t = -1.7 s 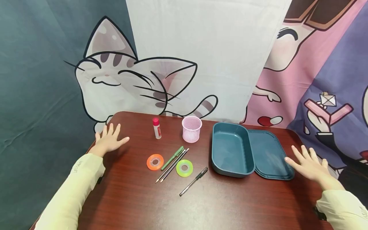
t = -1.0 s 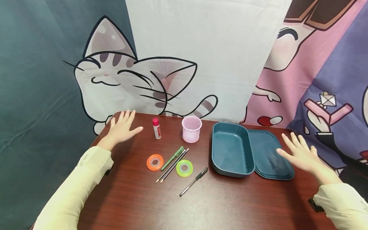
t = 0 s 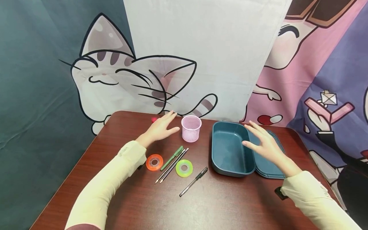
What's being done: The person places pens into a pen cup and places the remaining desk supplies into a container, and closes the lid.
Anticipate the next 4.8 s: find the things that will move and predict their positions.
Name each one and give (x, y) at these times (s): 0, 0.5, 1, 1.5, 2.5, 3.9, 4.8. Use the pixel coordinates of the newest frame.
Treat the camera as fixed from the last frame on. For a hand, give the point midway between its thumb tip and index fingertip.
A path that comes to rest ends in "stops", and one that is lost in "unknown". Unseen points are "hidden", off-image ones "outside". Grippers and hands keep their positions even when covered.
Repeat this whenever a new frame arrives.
left hand: (176, 121) (182, 122) (185, 122) stops
right hand: (245, 135) (229, 138) (213, 143) (200, 147) (182, 148) (180, 154) (183, 155)

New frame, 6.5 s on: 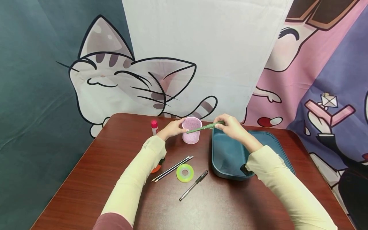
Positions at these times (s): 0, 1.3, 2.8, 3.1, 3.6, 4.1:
green pen: (203, 128) (196, 122) (193, 126) stops
right hand: (215, 126) (203, 119) (202, 121) (202, 121) (198, 130) (189, 141)

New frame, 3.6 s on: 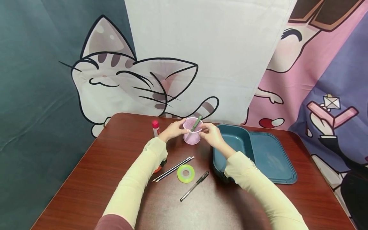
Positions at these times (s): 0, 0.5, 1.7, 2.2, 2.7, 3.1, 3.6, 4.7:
dark pencil: (171, 169) (171, 169) (171, 169) (171, 169) (171, 169) (171, 167) (171, 167) (176, 161)
right hand: (199, 130) (191, 142) (183, 160) (183, 160) (183, 159) (184, 157) (184, 159) (195, 151)

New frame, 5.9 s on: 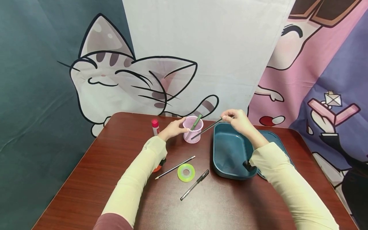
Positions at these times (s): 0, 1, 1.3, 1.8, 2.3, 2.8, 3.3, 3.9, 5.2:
dark pencil: (207, 129) (209, 112) (207, 115) (203, 118) (199, 122) (197, 124) (197, 127) stops
right hand: (222, 117) (226, 103) (222, 106) (215, 110) (209, 114) (204, 116) (202, 117) (202, 118) (200, 127)

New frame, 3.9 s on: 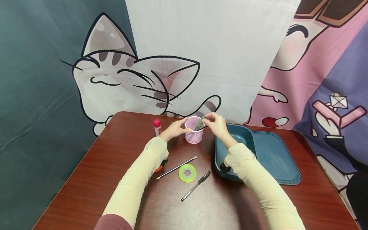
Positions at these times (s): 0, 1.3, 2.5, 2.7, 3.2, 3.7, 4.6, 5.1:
right hand: (204, 119) (202, 128) (190, 150) (188, 153) (188, 160) (190, 162) (191, 164) (193, 160)

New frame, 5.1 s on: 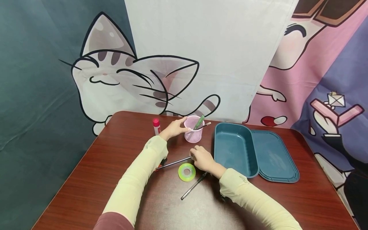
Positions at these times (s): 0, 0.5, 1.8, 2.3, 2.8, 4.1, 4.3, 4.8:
dark pencil: (176, 162) (185, 158) (215, 132) (216, 123) (216, 119) (207, 120) (205, 120) (203, 121)
right hand: (193, 159) (204, 151) (231, 124) (235, 117) (235, 113) (218, 111) (216, 112) (213, 114)

